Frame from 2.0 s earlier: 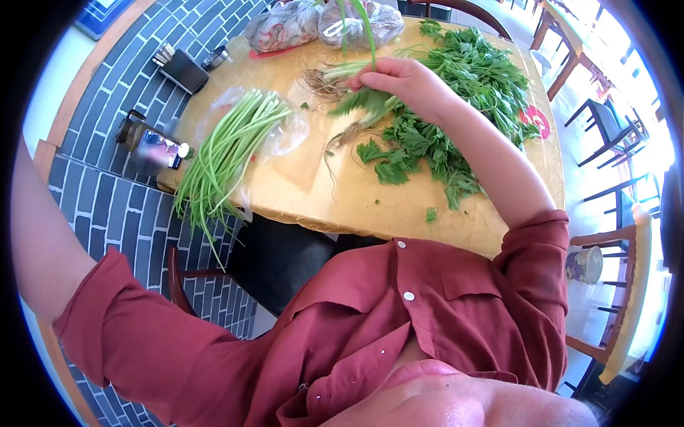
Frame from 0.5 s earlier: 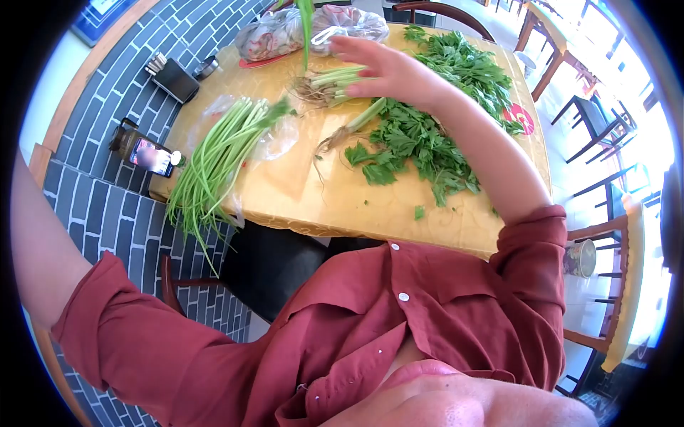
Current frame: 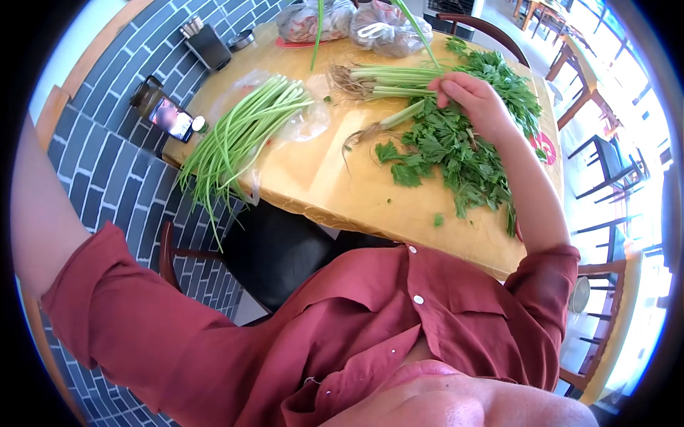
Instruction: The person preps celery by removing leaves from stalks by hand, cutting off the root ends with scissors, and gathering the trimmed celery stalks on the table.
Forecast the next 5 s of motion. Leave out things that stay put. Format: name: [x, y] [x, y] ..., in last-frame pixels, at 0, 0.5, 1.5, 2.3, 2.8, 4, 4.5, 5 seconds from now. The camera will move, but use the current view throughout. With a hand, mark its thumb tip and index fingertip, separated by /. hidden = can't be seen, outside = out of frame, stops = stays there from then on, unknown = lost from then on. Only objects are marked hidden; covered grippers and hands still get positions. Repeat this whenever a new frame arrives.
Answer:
bunch of leafy celery: [395, 73] [395, 73] [395, 73] [395, 73] [395, 73] [395, 73] [425, 69] [427, 61]
handful of trimmed celery stalks: [398, 9] [265, 61] [165, 145] [233, 119] [233, 124] [240, 121] stops

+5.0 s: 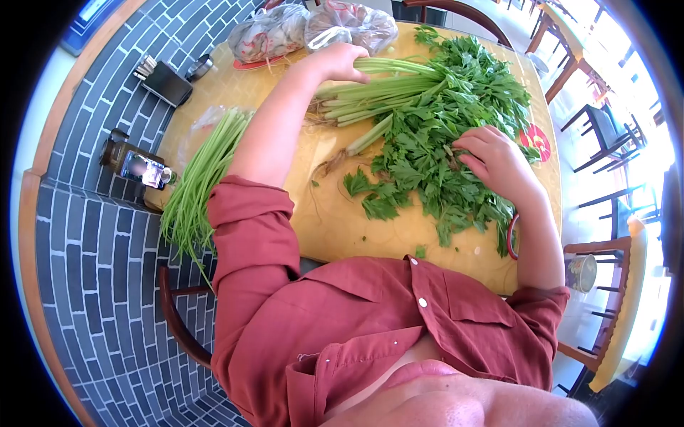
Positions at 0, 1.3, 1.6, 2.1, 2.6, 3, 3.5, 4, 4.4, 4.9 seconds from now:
bunch of leafy celery: [390, 66] [388, 80] [388, 80] [388, 80] [383, 80] [381, 62] [417, 82] [409, 14] outside outside
single celery plant with root: [370, 136] [379, 128] [380, 116] [388, 100] [379, 105] [382, 102] hidden hidden hidden hidden
left hand: [364, 82]/[366, 62] [364, 146]/[366, 131] [356, 133]/[363, 116] [350, 117]/[356, 105] [349, 124]/[353, 112] [347, 119]/[352, 104] [339, 104]/[340, 82] [359, 115]/[360, 85] [363, 117]/[359, 86] [357, 92]/[351, 61]
right hand: [468, 158]/[463, 145] [471, 153]/[468, 138] [463, 74]/[466, 65] [459, 34]/[452, 21] [368, 95]/[364, 79] [358, 74]/[361, 62] [367, 98]/[362, 88] [374, 30]/[374, 17] unknown

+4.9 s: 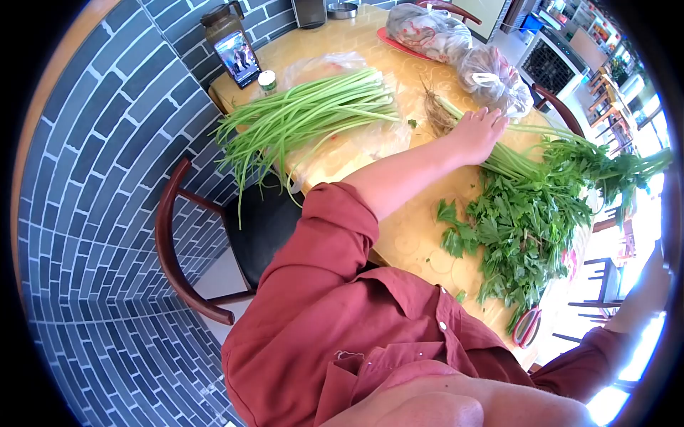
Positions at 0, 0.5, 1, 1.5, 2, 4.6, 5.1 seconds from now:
bunch of leafy celery: [647, 167] [653, 181] [655, 192] hidden [658, 206] [654, 215] hidden
slender leafy celery stalk: [534, 129] [515, 138] [504, 111] [489, 94] [538, 21] hidden hidden
left hand: [489, 142]/[503, 116] [492, 143]/[497, 139] [499, 107]/[502, 106] [477, 85]/[475, 85] outside [542, 164]/[554, 147] [570, 183]/[567, 149]

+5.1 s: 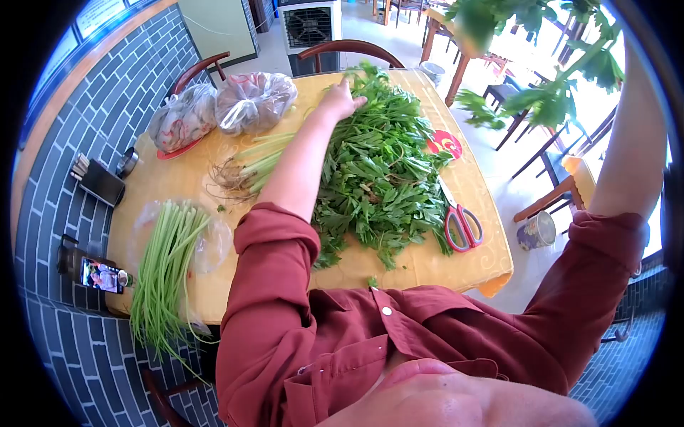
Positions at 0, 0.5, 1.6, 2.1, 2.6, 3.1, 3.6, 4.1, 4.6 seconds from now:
bunch of leafy celery: [534, 32] [515, 33] [334, 173] [337, 173] [330, 176] [316, 168] [313, 166] [332, 154] [326, 153]
left hand: [369, 99]/[344, 79] [330, 80]/[342, 76] [324, 199]/[354, 175] [330, 187]/[355, 181] [325, 188]/[344, 186] [326, 197]/[339, 187] [313, 189]/[327, 179] [331, 169]/[367, 151] [322, 168]/[357, 148]

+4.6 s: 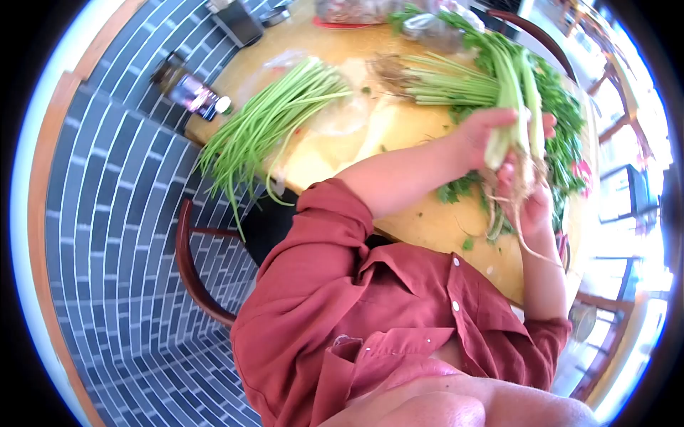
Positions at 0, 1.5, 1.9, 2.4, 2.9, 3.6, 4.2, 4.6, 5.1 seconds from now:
bunch of leafy celery: [516, 101] [512, 118] [504, 97] [514, 114] [511, 112] [513, 103] [510, 98] [513, 95] [514, 105]
left hand: [514, 109]/[543, 117] [511, 132]/[517, 136] [495, 93]/[507, 104] [516, 128]/[528, 127] [514, 107]/[523, 123] [523, 116]/[530, 116] [509, 95]/[520, 111] [523, 114]/[529, 125] [525, 114]/[532, 123]
right hand: [528, 173]/[506, 148] [505, 178]/[500, 171] [505, 205]/[503, 200] [513, 162]/[535, 136] [513, 156]/[519, 146] [521, 151]/[507, 146] [518, 149]/[508, 138] [519, 145]/[510, 130] [523, 151]/[515, 137]

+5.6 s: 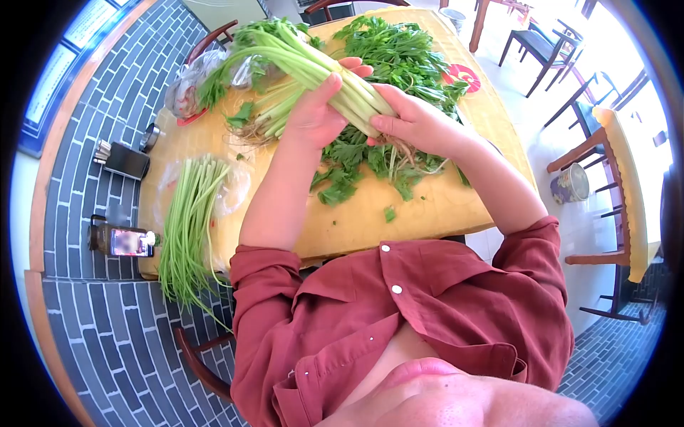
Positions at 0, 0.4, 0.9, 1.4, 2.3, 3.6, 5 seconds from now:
red-handled scissors: [477, 146] [477, 146] [475, 148] [472, 136] [372, 142] stops
bunch of leafy celery: [321, 75] [306, 80] [275, 88] [271, 92] [285, 94] [280, 109] [290, 114]
left hand: [333, 75]/[356, 63] [336, 78]/[339, 71] [289, 71]/[293, 68] [291, 70]/[295, 69] [303, 72]/[306, 70] [320, 89]/[318, 86] [333, 97]/[331, 95]
right hand: [372, 118]/[361, 98] [399, 98]/[392, 62] [482, 163]/[485, 137] [479, 136]/[465, 124] [353, 134]/[355, 136] [358, 121]/[359, 125] [367, 114]/[367, 129]

